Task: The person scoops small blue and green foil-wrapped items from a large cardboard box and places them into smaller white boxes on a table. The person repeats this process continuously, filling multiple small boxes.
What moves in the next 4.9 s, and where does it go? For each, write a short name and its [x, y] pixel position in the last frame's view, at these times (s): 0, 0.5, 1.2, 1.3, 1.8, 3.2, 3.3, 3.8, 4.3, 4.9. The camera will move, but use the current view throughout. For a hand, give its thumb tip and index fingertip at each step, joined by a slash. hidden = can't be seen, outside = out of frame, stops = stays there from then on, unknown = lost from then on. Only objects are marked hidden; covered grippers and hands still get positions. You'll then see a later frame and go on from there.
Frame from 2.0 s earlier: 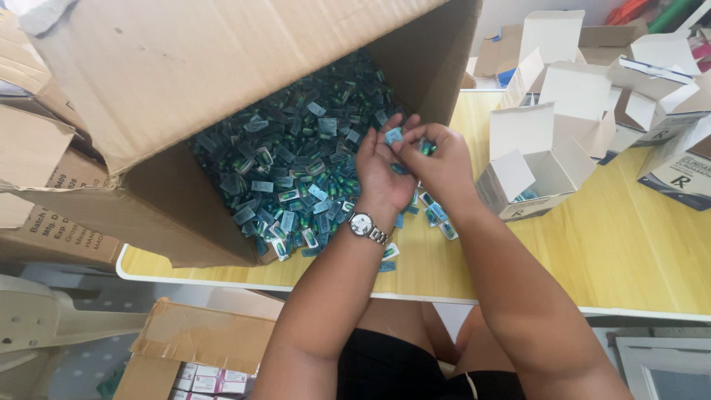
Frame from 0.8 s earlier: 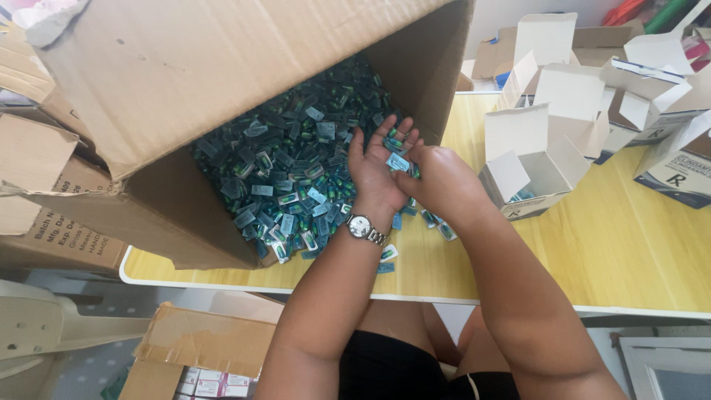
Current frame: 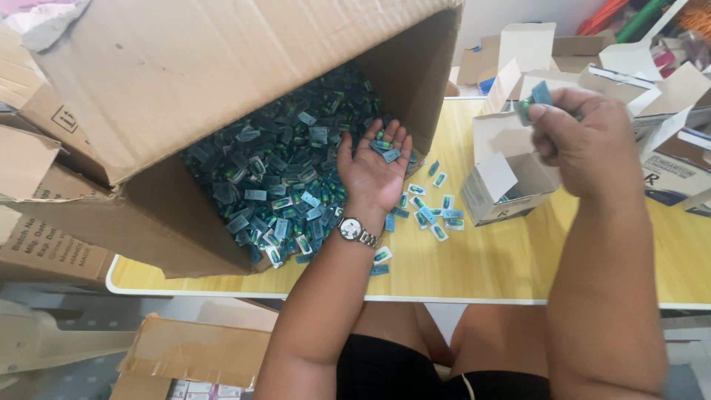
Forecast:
small white Rx box: [511, 187] [511, 187] [511, 187] [511, 187] [483, 195] [520, 188] stops
bunch of blue-green foil packets: [533, 102] [513, 169] hidden hidden hidden hidden hidden hidden hidden hidden
bunch of blue-green foil packets: [384, 148] [386, 149] [386, 149] [386, 148] [381, 146] [343, 134] [345, 135] [357, 139] [364, 143] [373, 142]
left hand: [345, 133]/[378, 125] [348, 132]/[379, 126] [349, 131]/[380, 125] [347, 131]/[379, 125] [357, 123]/[371, 124] [299, 122]/[328, 98] [299, 124]/[329, 98] [349, 127]/[347, 93] [341, 123]/[352, 95] [351, 123]/[355, 107]
right hand: [532, 113]/[525, 118] [519, 182]/[515, 172] [517, 196]/[510, 171] [523, 161]/[516, 154] [509, 121]/[504, 129] [367, 248]/[368, 231] [368, 236]/[368, 222] [389, 187]/[394, 173] [383, 192]/[388, 179] [409, 135]/[406, 141]

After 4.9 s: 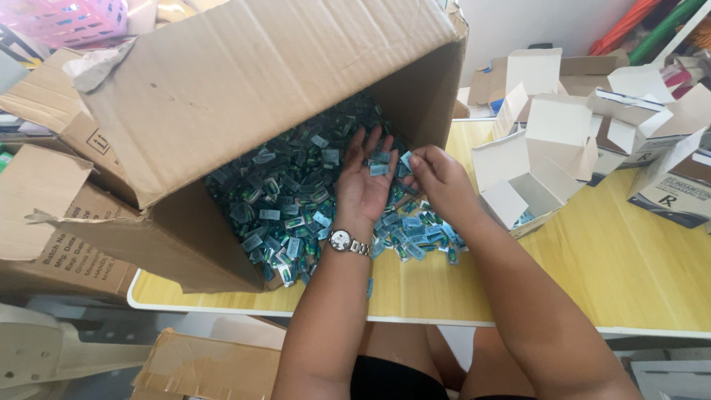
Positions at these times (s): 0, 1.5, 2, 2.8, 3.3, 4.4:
handful of blue-green foil packets: hidden hidden hidden hidden [375, 162] [384, 184]
left hand: [358, 147]/[361, 132] [555, 176]/[568, 172] [557, 196]/[581, 189] [391, 171]/[372, 148] [384, 163]/[379, 160] [397, 159]/[399, 159]
right hand: [412, 159]/[409, 164] [395, 190]/[399, 185] [395, 192]/[396, 185] [403, 183]/[400, 178] [405, 177]/[403, 171] [420, 158]/[412, 160]

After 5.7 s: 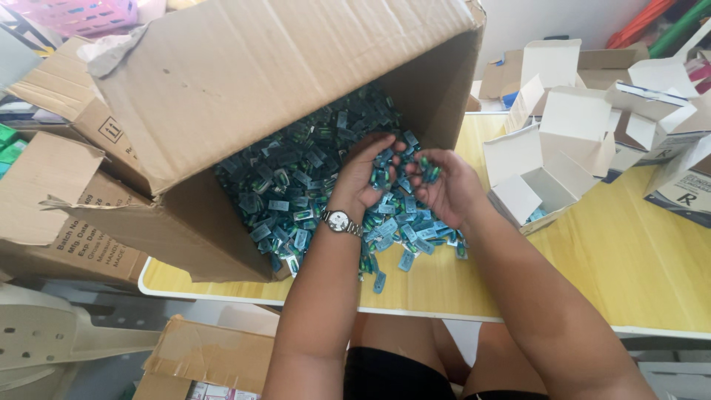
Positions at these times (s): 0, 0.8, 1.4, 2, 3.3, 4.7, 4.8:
handful of blue-green foil packets: [383, 170] [389, 167] [397, 173] [401, 175] [402, 171] [400, 163] [399, 165]
bunch of blue-green foil packets: [429, 171] [428, 171] [434, 169] [441, 168] [545, 176] hidden hidden
left hand: [390, 139]/[388, 137] [379, 143]/[386, 148] [392, 144]/[396, 150] [397, 145]/[408, 152] [400, 142]/[403, 151] [386, 147]/[407, 146] [385, 145]/[408, 145]
right hand: [431, 151]/[418, 157] [402, 170]/[415, 164] [431, 151]/[424, 150] [411, 161]/[407, 153] [542, 190]/[537, 187] [407, 183]/[415, 167] [404, 191]/[409, 170]

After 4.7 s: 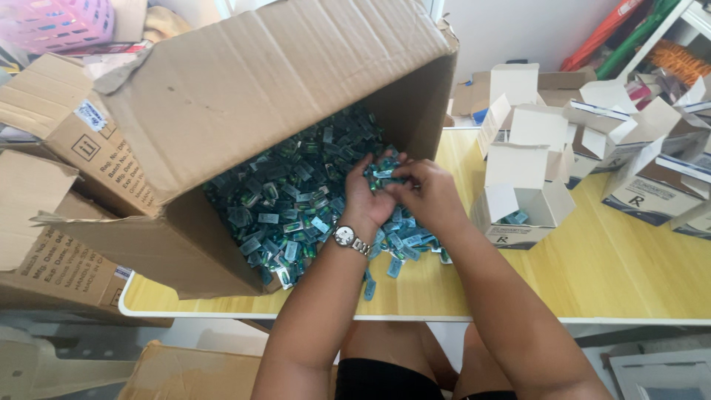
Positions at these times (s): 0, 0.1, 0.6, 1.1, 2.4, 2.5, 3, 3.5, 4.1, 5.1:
handful of blue-green foil packets: [382, 171] [381, 173] [382, 172] [385, 175] [380, 172] [384, 173] [394, 181] [393, 186] [377, 177] [384, 183]
bunch of blue-green foil packets: hidden hidden hidden hidden [433, 165] [435, 169] hidden hidden [441, 173] [423, 182]
left hand: [368, 156]/[388, 154] [367, 155]/[389, 154] [365, 153]/[388, 149] [369, 155]/[394, 151] [363, 152]/[388, 146] [368, 155]/[395, 148] [387, 158]/[402, 158] [388, 159]/[413, 155] [365, 154]/[386, 142] [371, 160]/[397, 152]
right hand: [391, 189]/[397, 174] [389, 196]/[392, 177] [399, 185]/[403, 174] [413, 164]/[413, 156] [452, 154]/[433, 155] [449, 149]/[436, 153] [408, 182]/[410, 159] [408, 180]/[410, 169] [459, 155]/[441, 157] [401, 182]/[410, 171]

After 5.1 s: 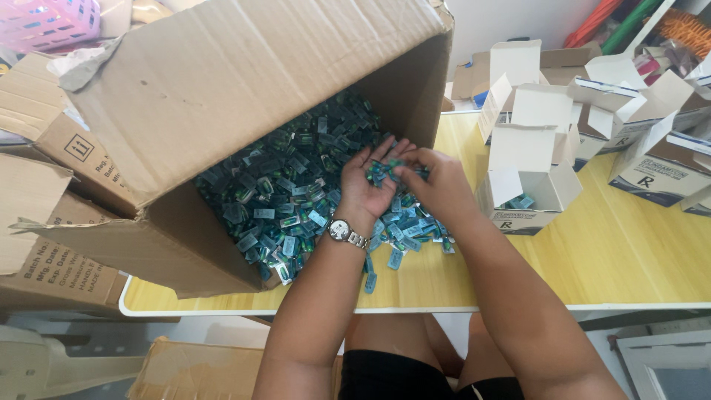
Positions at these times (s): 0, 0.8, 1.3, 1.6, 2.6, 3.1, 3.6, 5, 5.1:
bunch of blue-green foil packets: [420, 170] [427, 161] [425, 168] hidden hidden hidden [539, 114] hidden hidden
left hand: [366, 149]/[393, 140] [361, 147]/[382, 136] [359, 145]/[379, 139] [370, 145]/[383, 146] [378, 142]/[385, 153] [371, 134]/[385, 150] [363, 138]/[372, 148] [366, 143]/[375, 135] [368, 145]/[373, 131]
right hand: [396, 171]/[405, 159] [433, 139]/[419, 144] [399, 168]/[396, 167] [380, 194]/[386, 172] [380, 183]/[390, 167] [402, 155]/[400, 164] [541, 112]/[538, 120] [519, 164]/[514, 153] [494, 170]/[492, 167]

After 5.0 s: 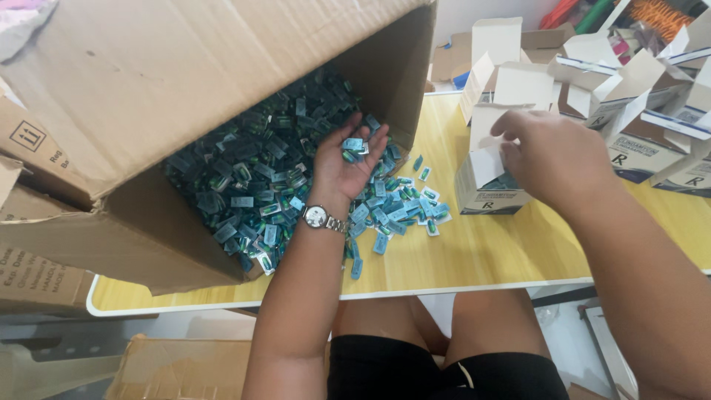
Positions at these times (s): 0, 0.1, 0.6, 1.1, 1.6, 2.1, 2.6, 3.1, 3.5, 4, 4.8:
handful of blue-green foil packets: [354, 148] [354, 147] [367, 146] [354, 141] [381, 159] [388, 165] [393, 165] [478, 122] hidden hidden hidden
left hand: [349, 126]/[357, 118] [350, 128]/[356, 113] [327, 110]/[372, 98] [295, 114]/[347, 83] [351, 120]/[401, 121] [364, 126]/[410, 136] [366, 117]/[426, 144] [360, 111]/[417, 132] [345, 104]/[382, 107] [350, 71]/[365, 55] [310, 250]/[302, 242]
right hand: [505, 143]/[500, 133] [481, 151]/[479, 148] [413, 166]/[412, 147] [390, 200]/[388, 184] [389, 169]/[394, 146] [383, 176]/[379, 153] [391, 172]/[391, 157] [484, 119]/[485, 104] [510, 142]/[515, 139] [517, 127]/[505, 126] [408, 233]/[408, 226]

